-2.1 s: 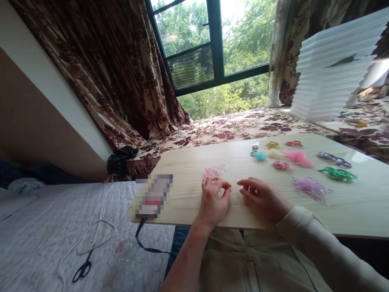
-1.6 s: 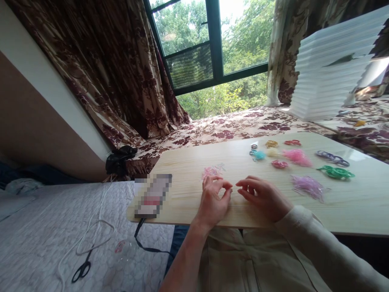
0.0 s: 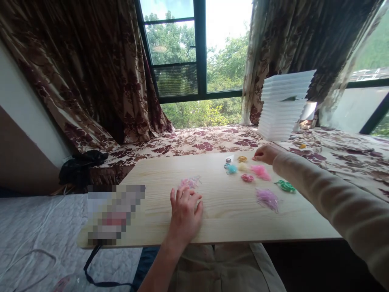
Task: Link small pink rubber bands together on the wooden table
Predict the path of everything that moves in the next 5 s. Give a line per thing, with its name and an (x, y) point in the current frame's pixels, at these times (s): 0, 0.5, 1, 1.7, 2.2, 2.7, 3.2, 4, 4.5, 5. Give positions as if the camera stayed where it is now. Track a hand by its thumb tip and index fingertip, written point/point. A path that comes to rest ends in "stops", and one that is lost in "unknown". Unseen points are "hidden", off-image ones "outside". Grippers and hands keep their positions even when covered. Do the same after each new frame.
small translucent rubber band: hidden hidden hidden hidden (188, 192) (190, 193) (195, 193) (209, 198) (229, 199) (274, 175)
left hand: (198, 200)/(203, 199) (196, 198)/(201, 198) (175, 196)/(180, 196) (183, 203)/(186, 203) (187, 193)/(190, 193) (187, 194)/(189, 196) (192, 193)/(195, 196) (205, 197)/(208, 201) (196, 200)/(200, 200) (195, 200)/(200, 200)
right hand: (251, 156)/(252, 152) (243, 156)/(244, 152) (227, 203)/(228, 205) (212, 198)/(209, 202) (212, 198)/(209, 202) (212, 199)/(209, 202) (212, 199)/(209, 202) (212, 197)/(211, 203) (230, 197)/(230, 203) (273, 173)/(276, 179)

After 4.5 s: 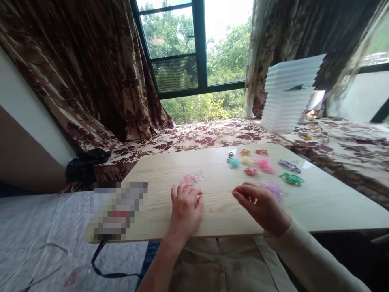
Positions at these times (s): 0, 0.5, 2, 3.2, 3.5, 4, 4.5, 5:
small translucent rubber band: (233, 193) (280, 167) hidden hidden hidden hidden hidden hidden
small pale pink rubber band: hidden hidden hidden (188, 192) (190, 189) (205, 193) (209, 195) (212, 194)
left hand: (199, 195)/(204, 195) (198, 195)/(204, 195) (189, 196)/(194, 192) (185, 194)/(188, 197) (186, 191)/(190, 194) (200, 194)/(205, 195) (204, 196)/(208, 196) (200, 194)/(205, 194)
right hand: (234, 191)/(234, 198) (278, 166)/(282, 172) (220, 192)/(217, 195) (219, 191)/(217, 195) (219, 192)/(217, 195) (212, 193)/(210, 194) (212, 194)/(211, 198) (214, 193)/(214, 199)

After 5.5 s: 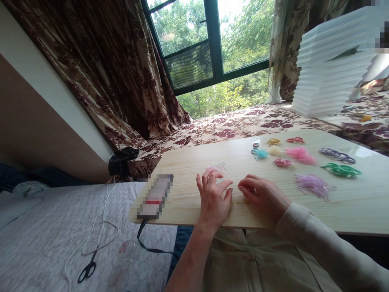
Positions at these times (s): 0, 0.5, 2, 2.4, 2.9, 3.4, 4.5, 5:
left hand: (227, 188)/(234, 182) (227, 186)/(232, 187) (226, 185)/(231, 186) (222, 185)/(228, 183) (222, 185)/(228, 183) (222, 185)/(228, 183) (220, 185)/(226, 184) (210, 188)/(215, 185)

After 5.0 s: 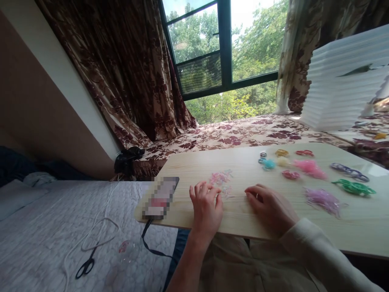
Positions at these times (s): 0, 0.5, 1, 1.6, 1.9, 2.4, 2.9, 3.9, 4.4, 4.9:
small pink rubber band: hidden hidden hidden hidden hidden (216, 188) (232, 192) (239, 193) stops
left hand: (216, 193)/(221, 191) (208, 196)/(215, 192) (209, 198)/(215, 195) (206, 192)/(212, 192) (209, 191)/(214, 198) (212, 189)/(216, 195) (226, 192)/(232, 194) (232, 192)/(237, 196) stops

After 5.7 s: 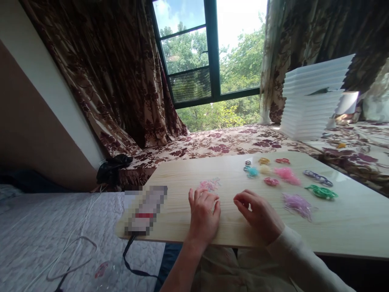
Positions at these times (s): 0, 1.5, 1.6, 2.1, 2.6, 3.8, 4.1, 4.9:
left hand: (216, 200)/(221, 200) (212, 198)/(216, 196) (211, 198)/(215, 196) (198, 202)/(202, 200) (209, 201)/(211, 197) (210, 197)/(212, 200) (211, 196)/(213, 201) (208, 194)/(211, 198)

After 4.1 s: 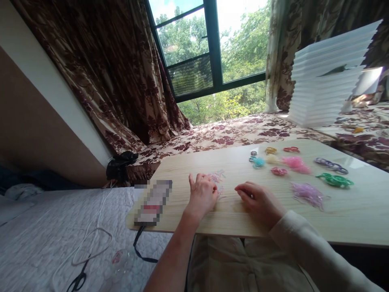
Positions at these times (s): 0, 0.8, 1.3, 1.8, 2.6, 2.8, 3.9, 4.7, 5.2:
small pink rubber band: (218, 189) (217, 188) (217, 182) (222, 185) (233, 188) (235, 193) (276, 154) hidden hidden
left hand: (216, 188)/(218, 193) (213, 186)/(217, 191) (213, 183)/(218, 185) (218, 184)/(222, 188) (227, 185)/(230, 189) (222, 183)/(226, 187) (204, 187)/(209, 187) (206, 190)/(209, 188) (208, 191)/(212, 189)
right hand: (238, 189)/(234, 192) (238, 190)/(234, 193) (238, 190)/(234, 193) (238, 189)/(234, 191) (238, 189)/(237, 195) (237, 191)/(237, 197) (269, 146)/(272, 146) (261, 173)/(261, 177) (236, 189)/(234, 193)

